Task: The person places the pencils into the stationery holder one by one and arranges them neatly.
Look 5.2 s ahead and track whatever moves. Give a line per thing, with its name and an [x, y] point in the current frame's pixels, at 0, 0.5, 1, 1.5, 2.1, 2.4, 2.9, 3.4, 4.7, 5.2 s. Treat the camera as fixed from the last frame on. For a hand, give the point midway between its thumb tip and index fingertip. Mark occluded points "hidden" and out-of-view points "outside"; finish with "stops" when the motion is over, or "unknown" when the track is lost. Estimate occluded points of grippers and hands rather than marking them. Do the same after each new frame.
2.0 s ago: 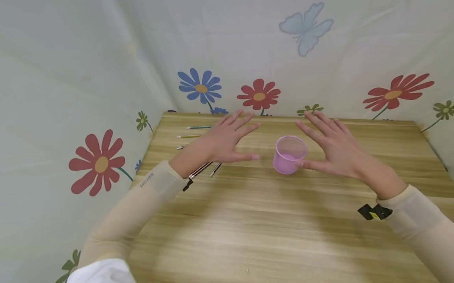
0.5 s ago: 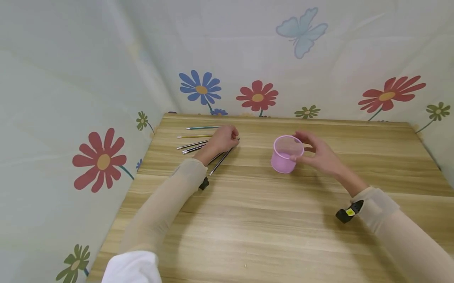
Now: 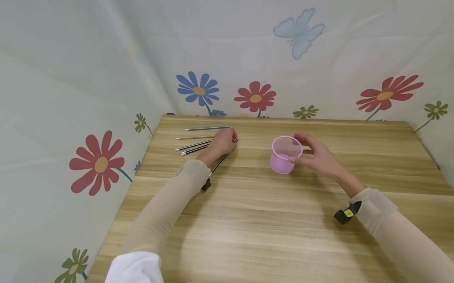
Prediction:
black and silver striped pencil: [223, 158] [226, 158] [228, 158] [230, 156] [242, 148] [249, 139] [267, 124] [278, 131] [284, 142] [284, 142]
left hand: [231, 141] [235, 144] [237, 147] [239, 145] [250, 132] [254, 122] [264, 106] [273, 110] [280, 129] [264, 136]

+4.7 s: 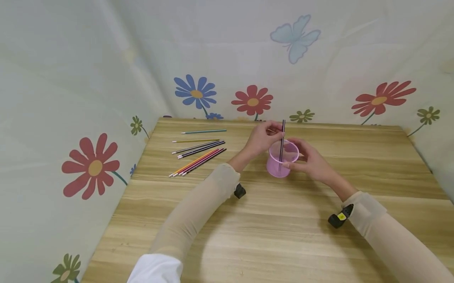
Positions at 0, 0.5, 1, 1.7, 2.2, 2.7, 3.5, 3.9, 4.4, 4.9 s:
black pencil: [205, 162] [205, 162] [205, 162] [205, 162] [231, 154] [231, 158] [229, 169] [227, 175] [249, 167] [246, 142]
left hand: [277, 132] [261, 139] [227, 146] [219, 150] [219, 150] [219, 153] [222, 153] [227, 151] [239, 141] [251, 129]

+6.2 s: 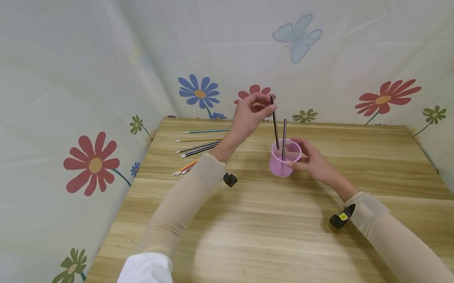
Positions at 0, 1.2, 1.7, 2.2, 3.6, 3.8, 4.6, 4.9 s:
black pencil: [275, 124] [280, 144] [283, 145] stops
red and black striped pencil: [189, 169] [189, 169] [189, 169] [189, 169] [189, 169] [189, 169] [224, 154] [230, 154]
left hand: [268, 107] [275, 126] [279, 127] [280, 133] [219, 148] [219, 150] [222, 155] [223, 156]

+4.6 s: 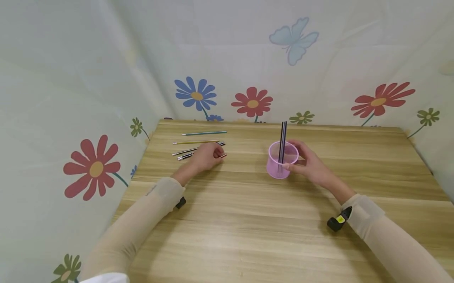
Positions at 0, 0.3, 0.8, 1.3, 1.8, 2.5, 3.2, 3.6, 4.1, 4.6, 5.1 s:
red and black striped pencil: [221, 157] [223, 160] [220, 160] [225, 163] [250, 147] [266, 128] [273, 130] [274, 138] [275, 144] stops
left hand: [219, 157] [220, 158] [223, 156] [239, 147] [260, 131] [268, 108] [270, 107] [271, 115] [271, 123] stops

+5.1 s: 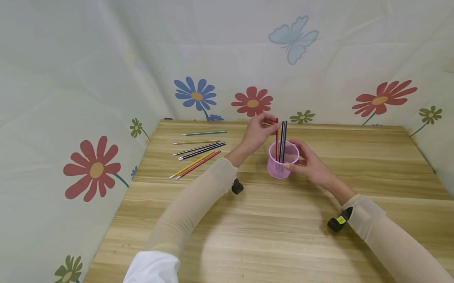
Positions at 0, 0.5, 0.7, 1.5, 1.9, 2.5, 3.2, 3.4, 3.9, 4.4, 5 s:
red pencil: [199, 164] [199, 164] [199, 164] [199, 164] [199, 164] [199, 164] [215, 156] [215, 157] [215, 159] [214, 158] [211, 154]
left hand: [273, 123] [277, 129] [278, 130] [255, 140] [233, 146] [213, 148] [212, 153] [214, 154] [215, 154] [217, 152] [215, 149]

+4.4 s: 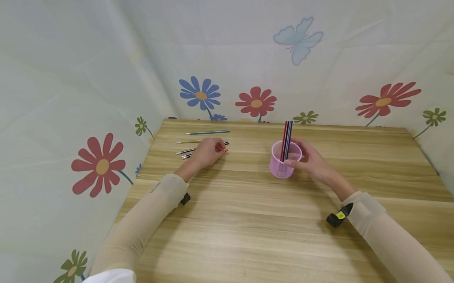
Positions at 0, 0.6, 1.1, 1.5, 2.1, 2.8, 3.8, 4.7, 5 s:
red pencil: [219, 155] [216, 152] [206, 160] [219, 158] [247, 139] [269, 123] [280, 141] [282, 144] [282, 145]
left hand: [221, 151] [218, 148] [219, 144] [226, 138] [240, 117] [261, 99] [277, 119] [278, 125] [278, 126]

